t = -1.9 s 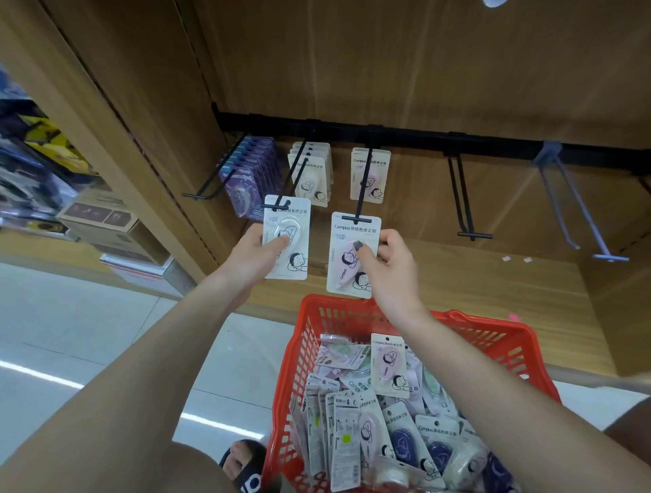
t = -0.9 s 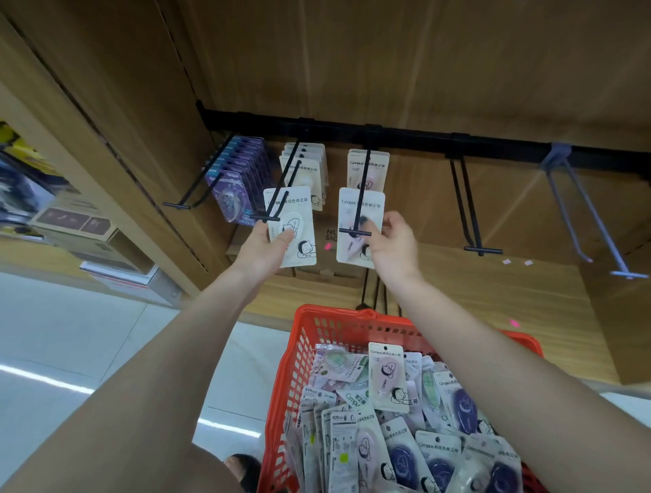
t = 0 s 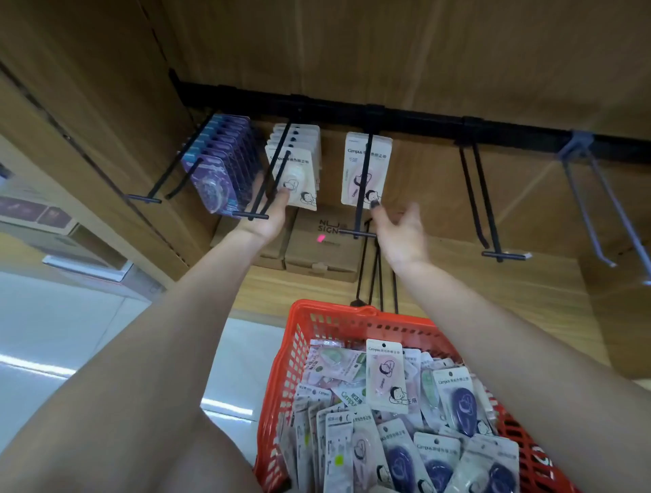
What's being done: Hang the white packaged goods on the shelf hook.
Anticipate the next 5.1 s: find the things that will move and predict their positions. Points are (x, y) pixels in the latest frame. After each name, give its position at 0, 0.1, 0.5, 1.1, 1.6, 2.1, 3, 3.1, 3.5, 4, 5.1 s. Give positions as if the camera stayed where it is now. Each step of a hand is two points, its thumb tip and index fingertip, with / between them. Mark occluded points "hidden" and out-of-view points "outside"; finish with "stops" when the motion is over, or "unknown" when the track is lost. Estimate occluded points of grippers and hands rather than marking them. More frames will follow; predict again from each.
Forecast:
pink correction tape pack: (367, 448) (367, 448) (367, 448) (367, 448) (382, 445) (399, 427) (443, 379) (443, 376) (443, 374) (422, 422) (427, 392)
pink correction tape pack: hidden hidden hidden hidden hidden hidden (342, 476) (345, 478) (355, 475) (368, 478) (365, 412)
blue correction tape pack: (402, 462) (402, 462) (402, 462) (406, 464) (410, 465) (412, 447) (414, 416) (414, 414) (419, 418) (420, 476) (412, 452)
white correction tape pack: hidden hidden hidden hidden hidden hidden (371, 473) (371, 473) (387, 462) hidden (389, 384)
left hand: (284, 188)/(268, 177) (283, 191)/(264, 186) (342, 355)/(330, 342) (344, 439)/(342, 411) (355, 415)/(350, 400) (343, 424)/(345, 386) (354, 455)/(361, 416) (359, 457)/(368, 426) (371, 439)/(373, 430) (394, 456)/(373, 407) (369, 404)/(382, 397)
right hand: (377, 203)/(401, 201) (385, 229)/(399, 222) (413, 381)/(409, 375) (366, 460)/(386, 433) (390, 432)/(389, 437) (423, 417)/(425, 424) (459, 387)/(463, 390) (458, 382)/(463, 386) (459, 377)/(464, 381) (435, 414)/(443, 414) (438, 394)/(432, 384)

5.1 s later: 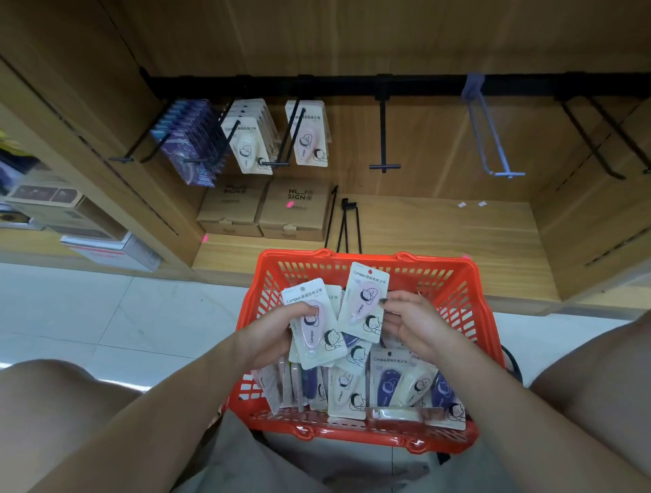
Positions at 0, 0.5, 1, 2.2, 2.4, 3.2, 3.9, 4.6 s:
pink correction tape pack: (363, 302) (355, 289) (335, 281) (289, 203) (287, 201) (303, 144) stops
pink correction tape pack: (314, 322) (309, 312) (289, 292) (245, 236) (240, 234) (244, 218) (249, 229) (233, 229)
blue correction tape pack: (352, 349) hidden hidden hidden hidden (268, 203) (278, 214) (268, 222)
white correction tape pack: (334, 300) hidden hidden (256, 211) (251, 207) (257, 203) (262, 204) (245, 200)
left hand: (316, 314)/(330, 312) (317, 292)/(333, 298) (299, 269)/(304, 266) (246, 216)/(250, 212) (239, 211)/(241, 208) (243, 198)/(250, 194) (250, 204)/(261, 202) (234, 202)/(248, 200)
right hand: (379, 308)/(375, 302) (363, 298)/(354, 286) (349, 286)/(341, 278) (294, 212)/(292, 197) (290, 208)/(289, 196) (296, 146)/(306, 159) (277, 224)/(272, 230) (266, 222)/(257, 216)

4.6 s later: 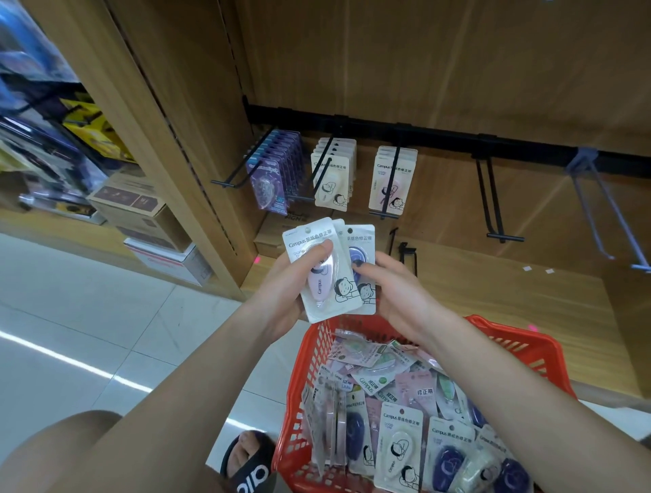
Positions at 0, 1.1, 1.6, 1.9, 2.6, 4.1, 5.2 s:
pink correction tape pack: (322, 270) (346, 270) (404, 281) (404, 279) (407, 271) (342, 270) (377, 260)
blue correction tape pack: (358, 268) (430, 276) (482, 279) (476, 275) (475, 261) (467, 184) (467, 184)
white correction tape pack: (343, 244) (367, 249) (427, 265) (426, 260) (428, 253) (374, 264) (313, 244)
left hand: (331, 244)/(340, 242) (358, 246)/(358, 243) (420, 261)/(414, 255) (418, 258)/(413, 253) (421, 251)/(415, 245) (350, 260)/(337, 246) (316, 245)/(299, 219)
right hand: (355, 268)/(344, 258) (441, 280)/(433, 276) (494, 283)/(485, 272) (493, 280)/(486, 272) (490, 263)/(489, 260) (369, 268)/(363, 259) (377, 274)/(377, 255)

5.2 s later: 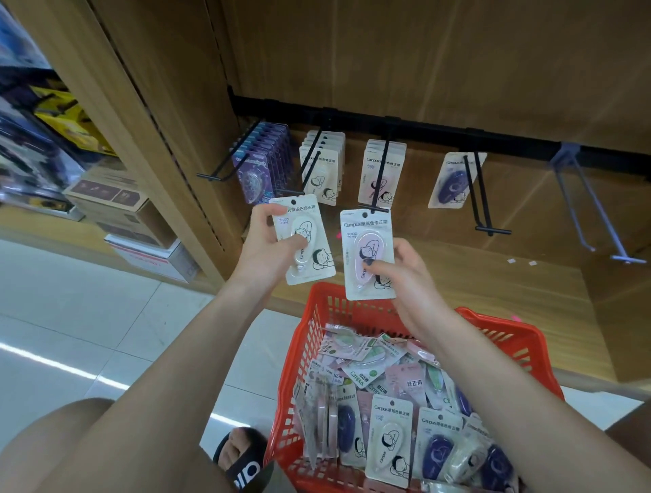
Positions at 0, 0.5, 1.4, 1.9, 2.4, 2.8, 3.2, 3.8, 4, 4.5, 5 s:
pink correction tape pack: (367, 254) (370, 247) (374, 224) (376, 190) (380, 184) stops
white correction tape pack: (303, 239) (299, 229) (299, 228) (314, 188) (318, 182) stops
white correction tape pack: (390, 440) (390, 440) (390, 440) (390, 440) (390, 440) (390, 440) (390, 440) (382, 439) (383, 439) (401, 415) (402, 415)
pink correction tape pack: hidden hidden hidden hidden hidden hidden hidden (335, 430) (339, 429) (349, 433) (358, 431)
left hand: (306, 239)/(288, 213) (301, 231)/(281, 212) (293, 228)/(281, 210) (307, 199)/(299, 180) (319, 212)/(298, 189) (370, 375)/(364, 350) (336, 410)/(333, 387) (323, 407)/(336, 395) (325, 414)/(338, 376) (342, 441)/(348, 395) (363, 439)/(354, 391)
right hand: (367, 269)/(367, 249) (371, 256)/(371, 246) (374, 231)/(372, 225) (373, 197)/(372, 203) (390, 236)/(405, 230) (428, 369)/(429, 363) (410, 431)/(417, 407) (388, 419)/(388, 392) (386, 420)/(388, 390) (412, 397)/(417, 373) (414, 399)/(413, 381)

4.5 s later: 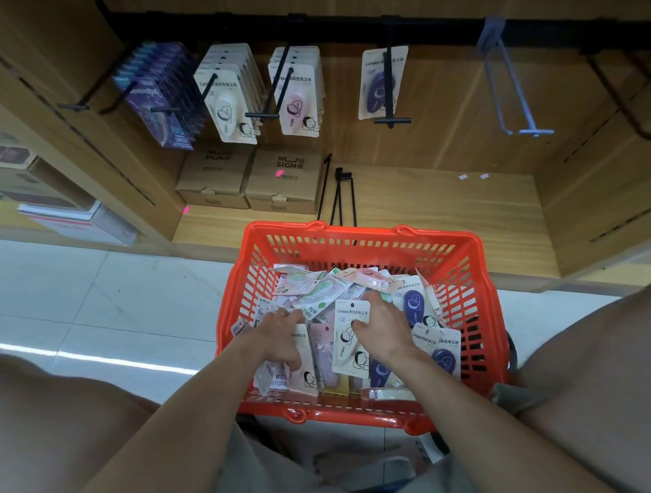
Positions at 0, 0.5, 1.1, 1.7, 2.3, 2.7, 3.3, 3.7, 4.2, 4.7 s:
white correction tape pack: (351, 337) (351, 337) (358, 330) (360, 273) (341, 318) (344, 316) (343, 301) (333, 290) (318, 265) (323, 238)
pink correction tape pack: (302, 361) (310, 358) (314, 358) (300, 290) (318, 277) (332, 269) (329, 253) (318, 229) (290, 200) (278, 191)
pink correction tape pack: hidden hidden hidden (284, 318) (306, 320) (315, 316) (314, 293) (301, 278) (275, 256) (277, 245)
blue correction tape pack: hidden hidden hidden hidden (307, 345) (310, 337) (305, 311) (292, 300) (260, 268) (258, 257)
left hand: (294, 368)/(301, 328) (313, 363)/(305, 324) (320, 362)/(315, 331) (308, 289)/(295, 279) (338, 263)/(313, 262) (322, 255)/(312, 258) (326, 250)/(300, 260) (318, 247)/(321, 248) (289, 215)/(293, 227) (267, 193)/(278, 221)
right hand: (357, 318)/(363, 297) (359, 320)/(359, 304) (366, 315)/(369, 293) (372, 257)/(360, 256) (336, 290)/(324, 289) (339, 293)/(325, 292) (341, 273)/(327, 268) (334, 261)/(322, 262) (317, 232)/(308, 236) (318, 206)/(307, 203)

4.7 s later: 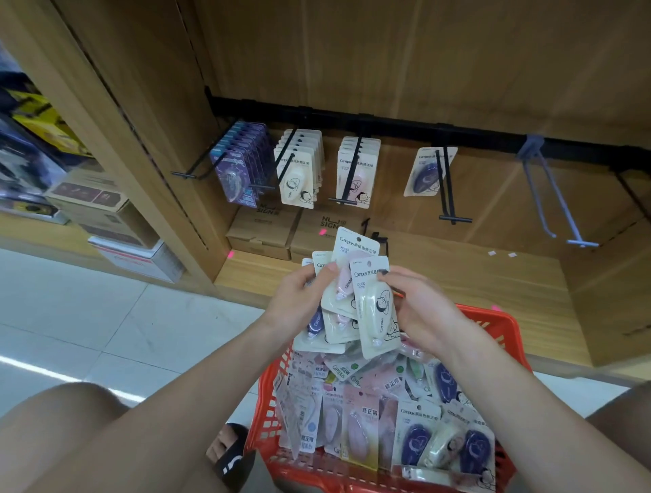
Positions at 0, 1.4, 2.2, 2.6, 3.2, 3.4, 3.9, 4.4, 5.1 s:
white correction tape pack: (375, 307) (342, 263) (352, 212) (326, 244) (271, 225) (274, 224) (289, 192) (294, 183) (294, 183)
pink correction tape pack: (351, 266) (340, 220) (354, 178) (354, 184) stops
pink correction tape pack: (337, 310) (303, 253) (300, 244) (282, 246) (240, 252) (245, 254) (276, 258) (303, 265) (381, 271)
blue correction tape pack: (314, 318) (274, 252) (269, 237) (249, 239) (198, 247) (205, 247) (240, 245) (275, 241) (347, 268)
left hand: (334, 263)/(338, 287) (284, 225)/(277, 242) (281, 217)/(274, 232) (259, 217)/(252, 237) (209, 231)/(206, 247) (215, 232)/(211, 249) (251, 226)/(243, 248) (296, 223)/(296, 236) (359, 248)/(340, 228)
right hand: (376, 278)/(365, 274) (352, 240)/(342, 238) (361, 189)/(352, 187) (343, 226)/(333, 223) (286, 205)/(277, 204) (290, 206)/(281, 206) (307, 166)/(305, 179) (339, 231)/(324, 252) (388, 265)/(383, 257)

